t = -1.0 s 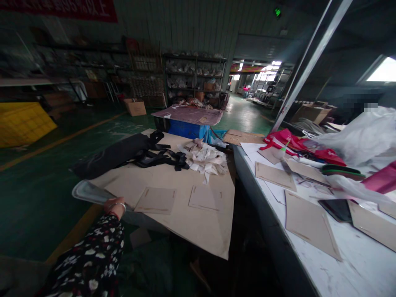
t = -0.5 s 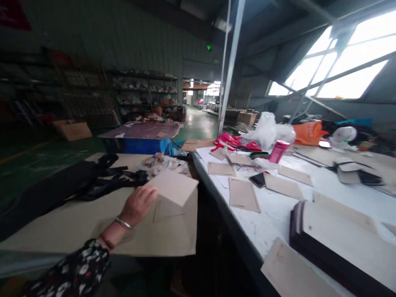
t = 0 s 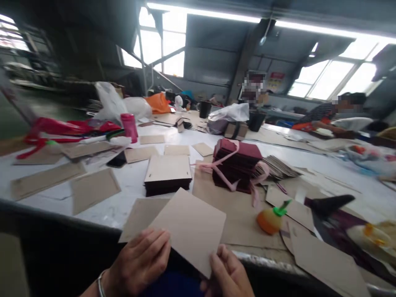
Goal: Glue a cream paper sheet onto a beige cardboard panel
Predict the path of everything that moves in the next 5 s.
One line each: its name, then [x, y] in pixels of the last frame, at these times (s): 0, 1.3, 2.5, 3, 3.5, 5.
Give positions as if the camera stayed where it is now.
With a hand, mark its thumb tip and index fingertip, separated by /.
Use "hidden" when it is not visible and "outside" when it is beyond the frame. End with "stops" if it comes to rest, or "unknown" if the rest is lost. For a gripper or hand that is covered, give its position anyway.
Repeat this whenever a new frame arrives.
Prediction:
beige rectangular sheet: [189, 229] [228, 227] stops
amber glue bottle with green nozzle: [271, 219] hidden [232, 203] [231, 200] [230, 201] [277, 226]
left hand: [158, 256]/[173, 251] [208, 236]/[215, 233] [204, 240]/[214, 228] [205, 239]/[213, 229] [204, 241]/[214, 230] [210, 238]/[216, 231]

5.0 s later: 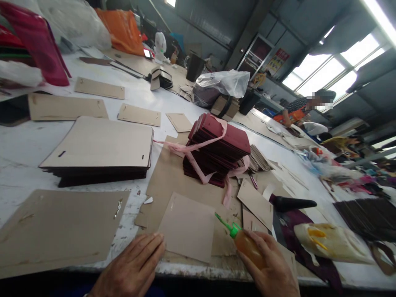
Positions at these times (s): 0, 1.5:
amber glue bottle with green nozzle: [247, 246] [246, 258]
left hand: [155, 262]/[169, 247] [143, 266]/[163, 249]

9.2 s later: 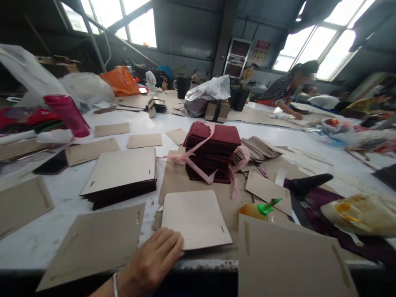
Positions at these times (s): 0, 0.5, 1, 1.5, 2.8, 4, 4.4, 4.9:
beige rectangular sheet: hidden hidden [198, 184] [184, 181] [186, 198] [190, 225] stops

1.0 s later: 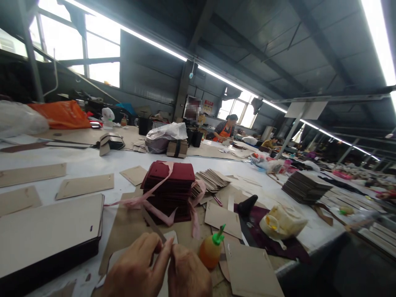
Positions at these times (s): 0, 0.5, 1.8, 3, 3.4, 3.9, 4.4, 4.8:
beige rectangular sheet: [155, 226] [140, 227] [142, 248] [146, 287] [147, 289] [144, 287] [144, 287] [145, 290]
left hand: [167, 242]/[157, 260] [157, 236]/[148, 254] [113, 261]/[103, 286] outside outside outside outside outside
right hand: [175, 257]/[171, 247] [163, 257]/[157, 246] [181, 258]/[175, 259] [177, 283]/[187, 293] [178, 286]/[188, 295] [176, 287]/[185, 296] stops

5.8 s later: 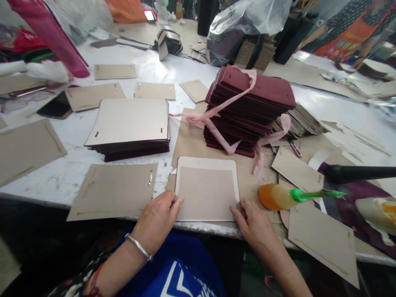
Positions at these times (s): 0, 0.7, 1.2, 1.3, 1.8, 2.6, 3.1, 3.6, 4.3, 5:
left hand: [179, 200]/[175, 210] [178, 200]/[175, 210] [178, 200]/[175, 208] [178, 200]/[176, 208] [179, 199]/[176, 208] [177, 199]/[176, 207] [178, 199]/[175, 208] [178, 200]/[183, 200] [182, 205]/[202, 198] [183, 205]/[202, 197]
right hand: [236, 206]/[239, 215] [235, 206]/[239, 215] [235, 206]/[240, 215] [235, 206]/[240, 215] [235, 206]/[240, 215] [236, 205]/[239, 215] [236, 206]/[241, 216] [236, 207]/[238, 214] [236, 200]/[240, 202] [242, 218]/[239, 207]

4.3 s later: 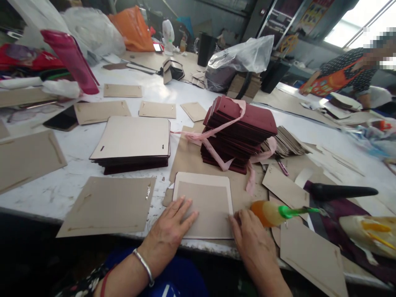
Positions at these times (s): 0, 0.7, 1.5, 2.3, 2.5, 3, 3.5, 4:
left hand: [178, 220]/[197, 213] [179, 220]/[197, 212] [171, 220]/[198, 212] [171, 220]/[198, 212] [171, 220]/[198, 212] [179, 231]/[193, 207] stops
right hand: [229, 216]/[233, 217] [236, 234]/[232, 223] [238, 238]/[231, 224] [238, 241]/[230, 225] [238, 240]/[230, 224] [235, 240]/[230, 225] [235, 241]/[231, 225] [241, 242]/[232, 225]

